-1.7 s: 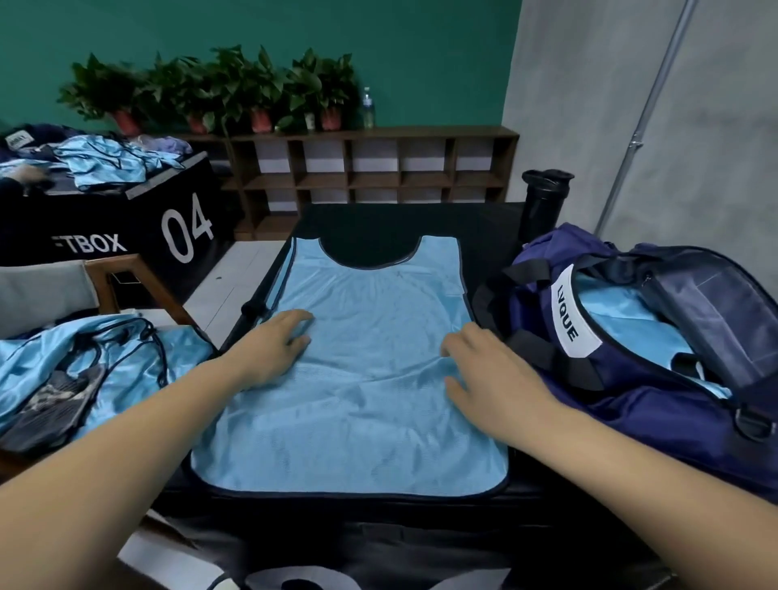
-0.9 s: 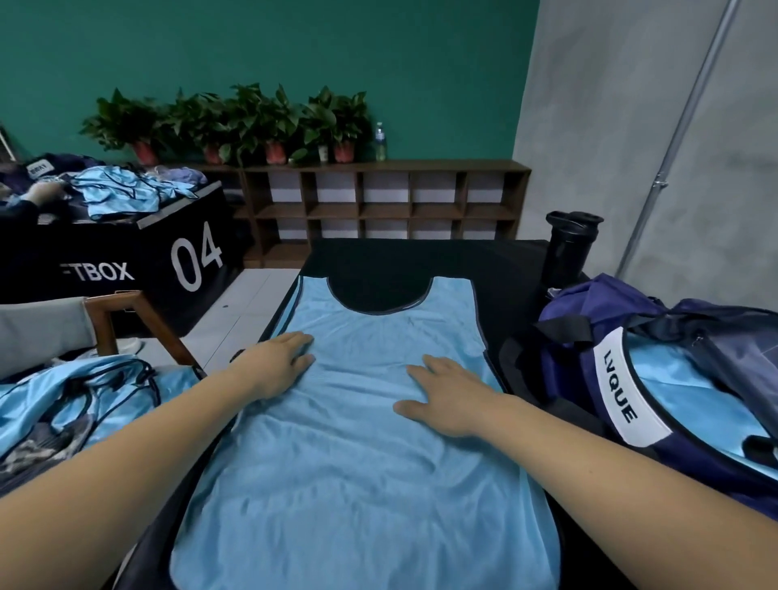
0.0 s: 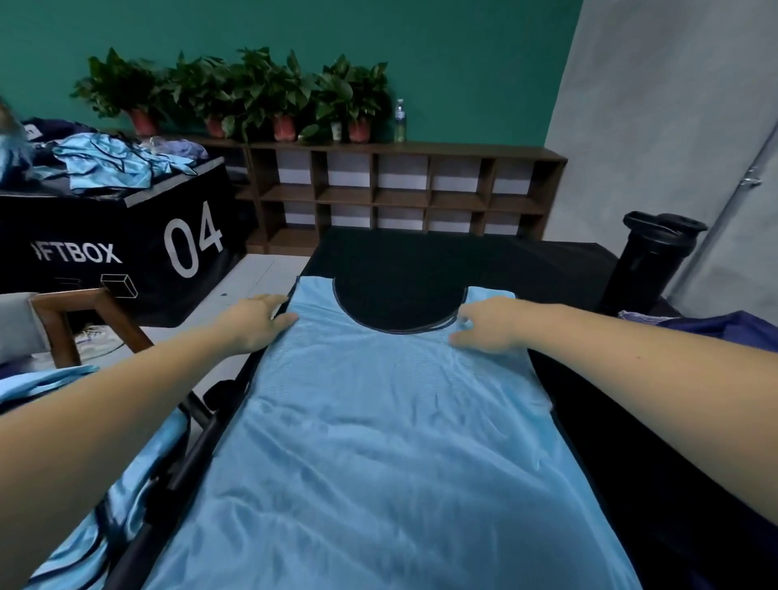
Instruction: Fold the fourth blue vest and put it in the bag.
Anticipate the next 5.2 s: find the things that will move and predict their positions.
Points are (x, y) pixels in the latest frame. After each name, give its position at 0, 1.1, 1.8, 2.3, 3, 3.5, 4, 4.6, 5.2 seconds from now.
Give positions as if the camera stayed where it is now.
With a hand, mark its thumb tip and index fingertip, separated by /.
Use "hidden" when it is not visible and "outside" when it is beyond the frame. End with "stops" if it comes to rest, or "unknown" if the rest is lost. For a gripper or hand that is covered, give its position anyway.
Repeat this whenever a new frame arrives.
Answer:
light blue vest with black trim: (391, 438) (401, 409) (403, 493) (394, 568) (406, 580) (398, 552) (376, 559) (402, 535) outside
left hand: (296, 314)/(282, 294) (295, 222)/(299, 229) (264, 325)/(259, 334) outside outside (203, 517)/(163, 533) (260, 415)/(236, 424) (341, 363)/(337, 339) (373, 496)/(391, 457)
right hand: (452, 335)/(466, 327) (519, 227)/(513, 230) (569, 320)/(575, 319) outside outside outside/(586, 583) outside outside outside

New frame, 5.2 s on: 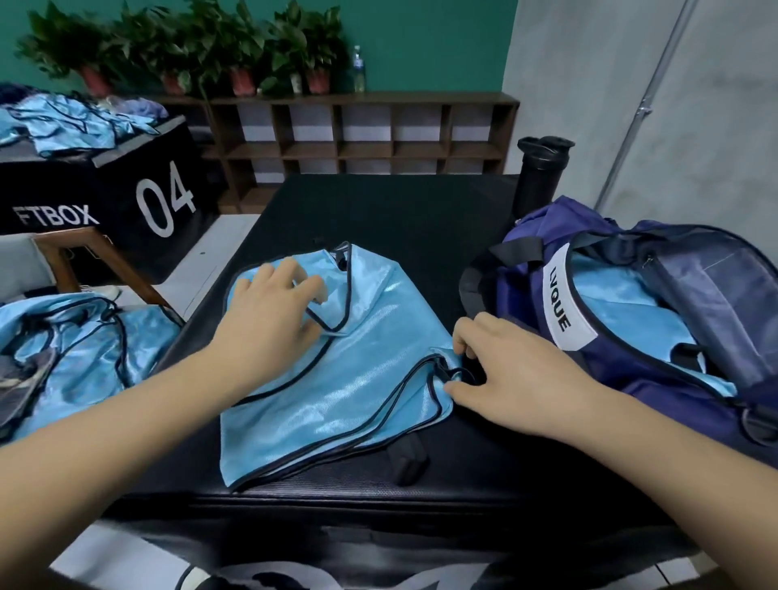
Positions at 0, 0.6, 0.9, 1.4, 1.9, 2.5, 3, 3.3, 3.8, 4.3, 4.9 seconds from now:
light blue vest with black trim: (340, 365) (345, 366) (344, 366) (331, 352) (329, 383) (354, 382) (353, 365) stops
left hand: (307, 324)/(317, 300) (299, 338)/(302, 307) (291, 326)/(295, 291) (317, 467)/(313, 440) (269, 400)/(285, 399) (306, 296)/(334, 291) (265, 271)/(270, 289) (290, 271)/(262, 285) (282, 265)/(278, 275) (297, 268)/(298, 268) (293, 282)/(282, 271)
right hand: (443, 386)/(462, 359) (509, 385)/(511, 367) (471, 411)/(460, 354) (455, 410)/(452, 399) (397, 377)/(392, 382) (388, 281)/(374, 282) (382, 249)/(397, 249) (385, 238)/(407, 245) (375, 245)/(395, 248) (355, 245)/(355, 235) (316, 270)/(318, 257)

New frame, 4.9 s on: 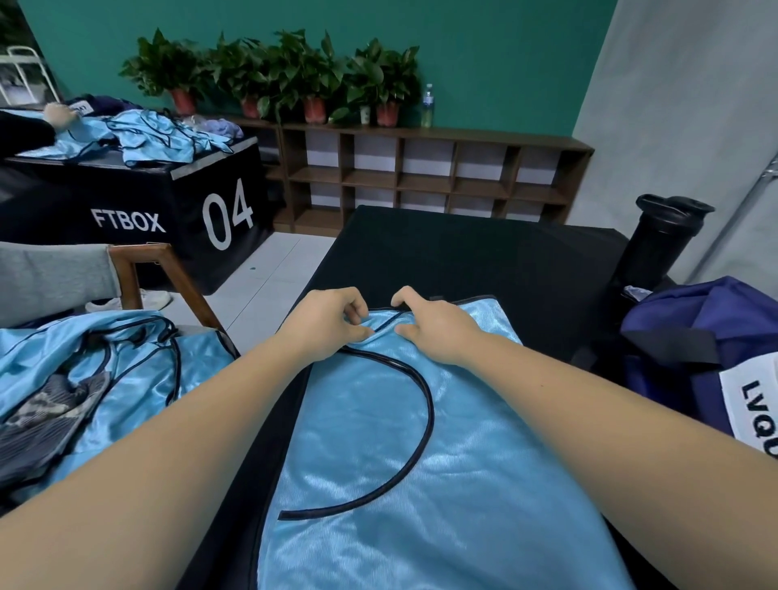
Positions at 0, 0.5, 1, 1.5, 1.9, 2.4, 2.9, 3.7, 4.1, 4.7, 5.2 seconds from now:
light blue vest with black trim: (432, 444) (432, 440) (434, 449) (452, 488) (452, 488) (447, 491) (447, 466) (442, 518) (438, 502) (470, 521) (470, 521)
left hand: (371, 333)/(362, 320) (323, 311)/(328, 294) (318, 305)/(322, 297) (380, 444)/(386, 435) outside outside (350, 581)/(349, 579) (369, 420)/(357, 423) (366, 405)/(359, 389) (450, 513)/(444, 509) (453, 517)/(451, 432)
right hand: (398, 322)/(401, 307) (407, 319)/(410, 302) (422, 340)/(415, 318) (513, 512)/(507, 491) outside outside outside (539, 411)/(544, 405) (544, 398)/(554, 380) (554, 519)/(584, 522) (537, 513)/(501, 410)

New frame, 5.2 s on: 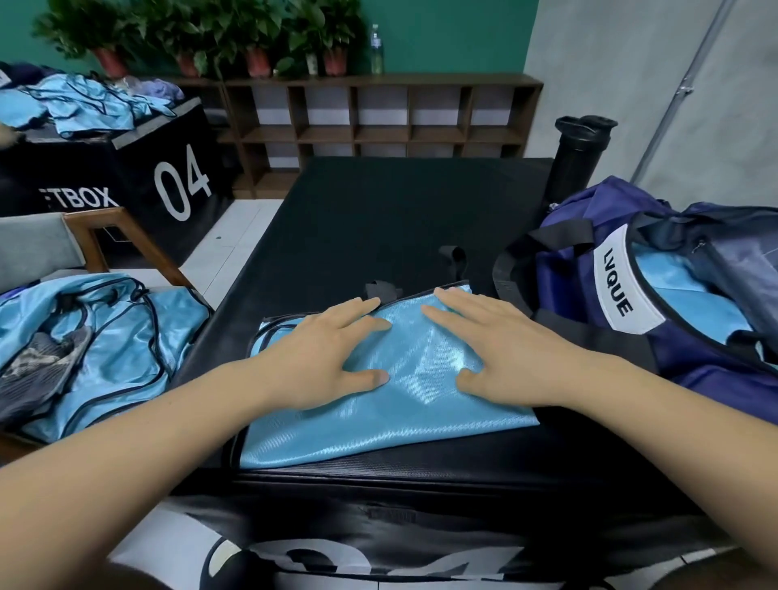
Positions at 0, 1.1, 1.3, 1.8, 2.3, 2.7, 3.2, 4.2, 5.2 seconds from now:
light blue vest with black trim: (401, 380) (395, 366) (390, 369) (378, 361) (390, 329) (401, 357) (423, 364) (408, 347) (422, 381)
left hand: (388, 376)/(390, 325) (282, 339)/(260, 329) (281, 340)/(263, 337) (264, 320)/(252, 322) (310, 280)/(319, 264) (392, 285)/(394, 267) (432, 298)/(418, 256) (398, 435)/(396, 422) (378, 344)/(369, 352)
right hand: (457, 371)/(428, 301) (284, 481)/(307, 429) (261, 498)/(286, 443) (271, 446)/(268, 427) (337, 373)/(365, 386) (422, 396)/(438, 408) (478, 415)/(514, 449) (441, 434)/(440, 407) (456, 334)/(451, 322)

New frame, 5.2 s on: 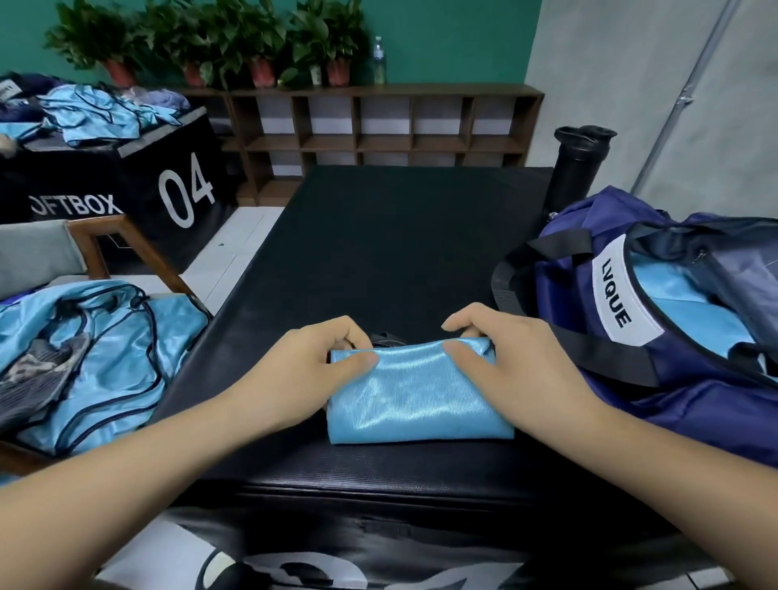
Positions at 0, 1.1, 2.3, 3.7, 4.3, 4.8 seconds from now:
light blue vest with black trim: (417, 392) (414, 402) outside outside (753, 285) (750, 316)
left hand: (373, 354)/(364, 362) (372, 343)/(354, 352) (624, 281)/(623, 292) (765, 369)/(755, 347) (772, 374)/outside (685, 354)/(687, 340)
right hand: (452, 344)/(447, 332) (388, 397)/(409, 378) (760, 250)/(750, 233) outside outside outside

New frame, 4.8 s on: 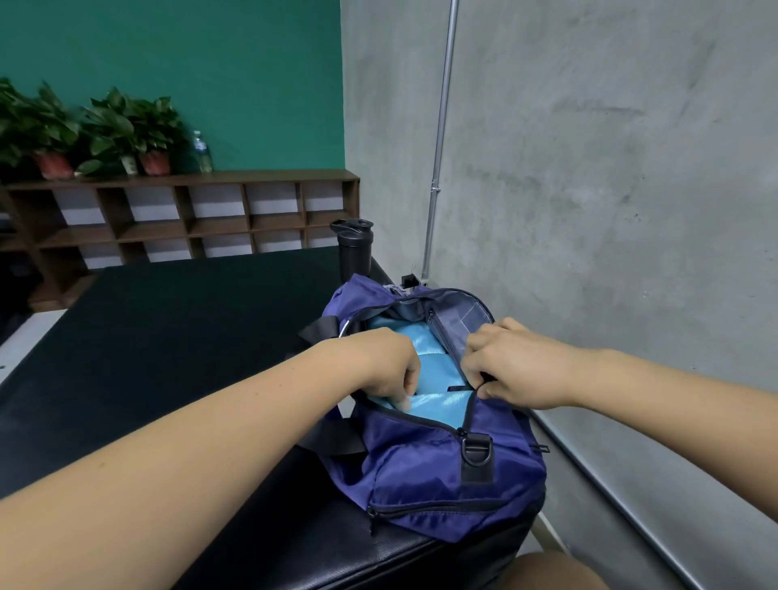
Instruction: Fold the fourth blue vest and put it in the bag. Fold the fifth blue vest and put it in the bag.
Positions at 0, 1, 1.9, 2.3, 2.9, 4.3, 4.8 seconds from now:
light blue vest with black trim: (428, 371) (384, 369) stops
left hand: (405, 408)/(406, 396) (124, 423)/(113, 432) outside outside outside (34, 446)/(38, 451) outside/(16, 420)
right hand: (474, 388)/(477, 381) (237, 401)/(216, 407) outside outside outside (132, 395)/(123, 395) (132, 383)/(113, 385)

